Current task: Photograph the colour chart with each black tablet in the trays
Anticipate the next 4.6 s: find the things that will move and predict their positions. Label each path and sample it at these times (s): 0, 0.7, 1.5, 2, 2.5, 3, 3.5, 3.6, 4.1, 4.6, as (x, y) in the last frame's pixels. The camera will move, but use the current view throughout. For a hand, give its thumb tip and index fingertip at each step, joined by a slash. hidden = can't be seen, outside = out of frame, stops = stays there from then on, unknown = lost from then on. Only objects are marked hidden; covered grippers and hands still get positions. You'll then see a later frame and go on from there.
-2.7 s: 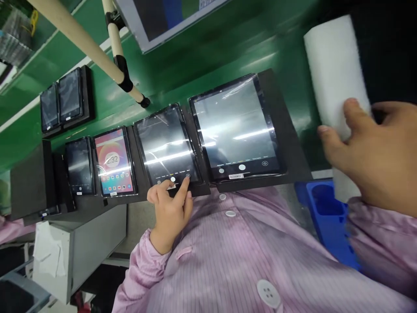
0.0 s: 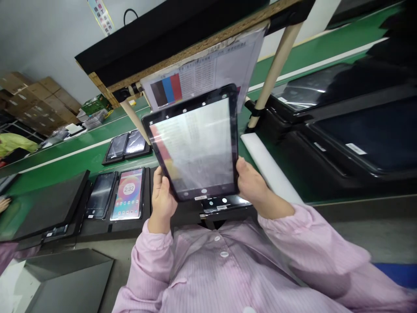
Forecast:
black tablet: (197, 145) (180, 183) (170, 192) stops
black tablet: (225, 203) (225, 203) (219, 177) (208, 150) (198, 138) (199, 139) (211, 163) (209, 170) (221, 184) (223, 188)
left hand: (166, 177)/(162, 164) (153, 192)/(152, 182) (212, 199)/(199, 184) (200, 191)/(171, 168) (206, 184)/(161, 167) (204, 185)/(162, 167) (178, 179)/(174, 166) (183, 181)/(178, 169) (198, 201)/(194, 183) (166, 197)/(165, 190)
right hand: (236, 154)/(212, 148) (221, 159)/(223, 133) (241, 164)/(236, 164) (248, 153)/(226, 148) (242, 141)/(216, 150) (242, 142)/(211, 145) (253, 142)/(240, 109) (244, 145)/(237, 118) (232, 164)/(223, 157) (232, 178)/(223, 174)

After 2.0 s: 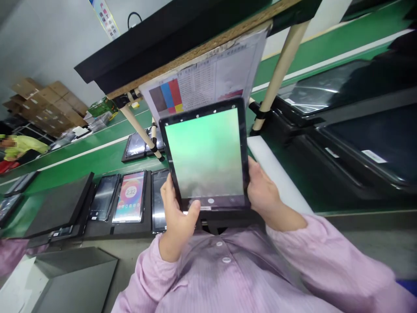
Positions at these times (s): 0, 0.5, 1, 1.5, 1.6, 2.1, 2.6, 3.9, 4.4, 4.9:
black tablet: (207, 158) (198, 144) (199, 144) (208, 171) (208, 177) (224, 190) (226, 193) stops
black tray with two tablets: (142, 144) (142, 144) (142, 144) (142, 144) (142, 144) (142, 144) (142, 144) (184, 142) (162, 139) (119, 163)
left hand: (198, 200)/(170, 175) (206, 192)/(159, 175) (202, 194)/(160, 174) (176, 187)/(173, 172) (182, 188)/(177, 175) (198, 208)/(195, 189) (167, 202)/(166, 195) (157, 141)/(160, 143) (130, 149)/(133, 150) (91, 186)/(95, 183)
right hand: (248, 163)/(226, 155) (241, 150)/(216, 157) (242, 150)/(211, 151) (251, 154)/(238, 118) (243, 155)/(237, 125) (233, 171)/(225, 163) (233, 185)/(225, 180) unknown

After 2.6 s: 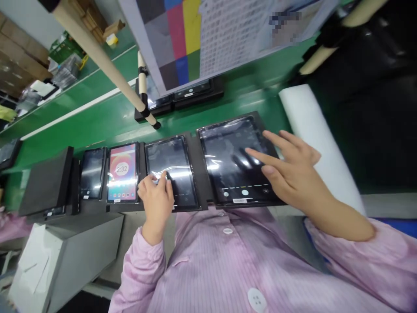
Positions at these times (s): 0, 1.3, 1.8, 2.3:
black tray with two tablets: (177, 96) (185, 97) (151, 95) (95, 136)
left hand: (166, 182)/(165, 172) (147, 99)/(151, 102) (112, 114)/(115, 115) (71, 167)/(74, 163)

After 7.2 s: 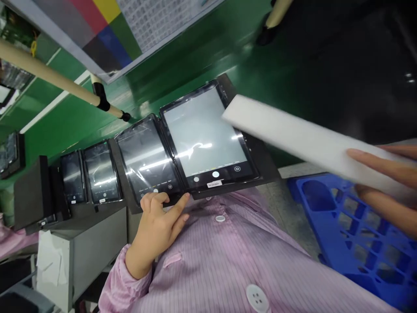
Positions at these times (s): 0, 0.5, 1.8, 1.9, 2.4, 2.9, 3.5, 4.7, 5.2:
white foam strip: (306, 139) (289, 123) stops
black tablet: (147, 163) (147, 163) (144, 171) (141, 167) (143, 111) (142, 105) (150, 152) (130, 179) (130, 179)
black tablet: (208, 139) (208, 139) (208, 139) (208, 139) (208, 139) (208, 139) (208, 139) (207, 143) (218, 130)
left hand: (182, 211)/(186, 195) (170, 205)/(168, 188) (115, 203)/(118, 185) (110, 210)/(111, 189) (169, 201)/(95, 172) (178, 178)/(93, 174) (100, 196)/(90, 170) (192, 184)/(179, 157) (169, 210)/(132, 165)

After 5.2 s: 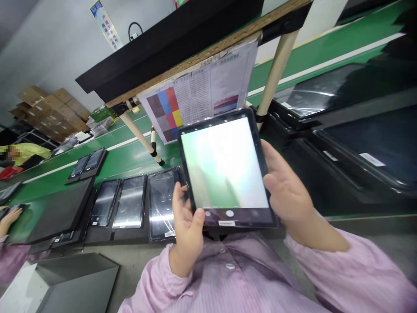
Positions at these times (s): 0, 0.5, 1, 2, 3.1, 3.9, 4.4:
black tablet: (226, 171) (195, 155) (195, 154) (212, 176) (215, 187) stops
left hand: (200, 208)/(178, 184) (204, 205)/(155, 183) (208, 205)/(155, 184) (179, 195)/(175, 183) (164, 207)/(166, 198) (171, 207)/(171, 197) (177, 241)/(166, 203)

